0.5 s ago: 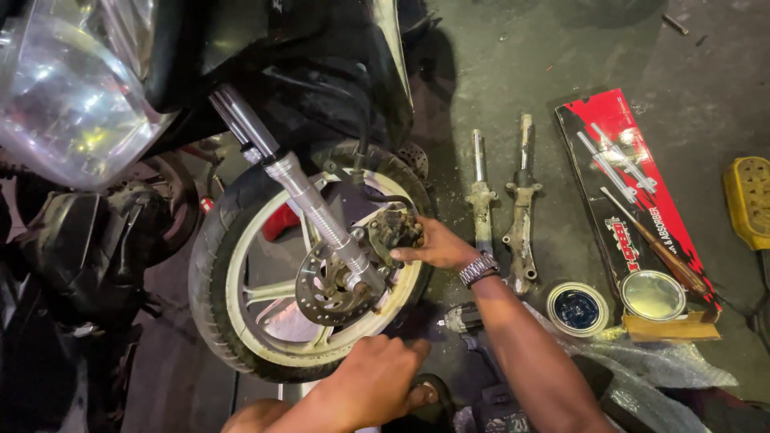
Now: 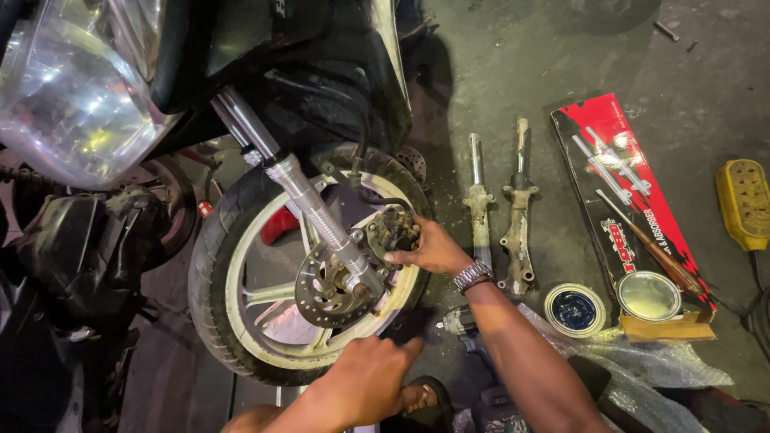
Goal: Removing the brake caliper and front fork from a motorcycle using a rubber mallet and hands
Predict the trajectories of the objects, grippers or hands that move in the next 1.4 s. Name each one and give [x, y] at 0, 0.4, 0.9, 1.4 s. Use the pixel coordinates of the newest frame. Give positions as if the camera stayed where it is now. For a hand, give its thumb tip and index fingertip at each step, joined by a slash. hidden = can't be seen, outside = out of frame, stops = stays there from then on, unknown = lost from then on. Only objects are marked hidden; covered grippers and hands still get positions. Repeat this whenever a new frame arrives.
left hand: [417, 391]/[410, 349] [403, 383]/[385, 347] [234, 238]/[200, 210] [232, 239]/[209, 230]

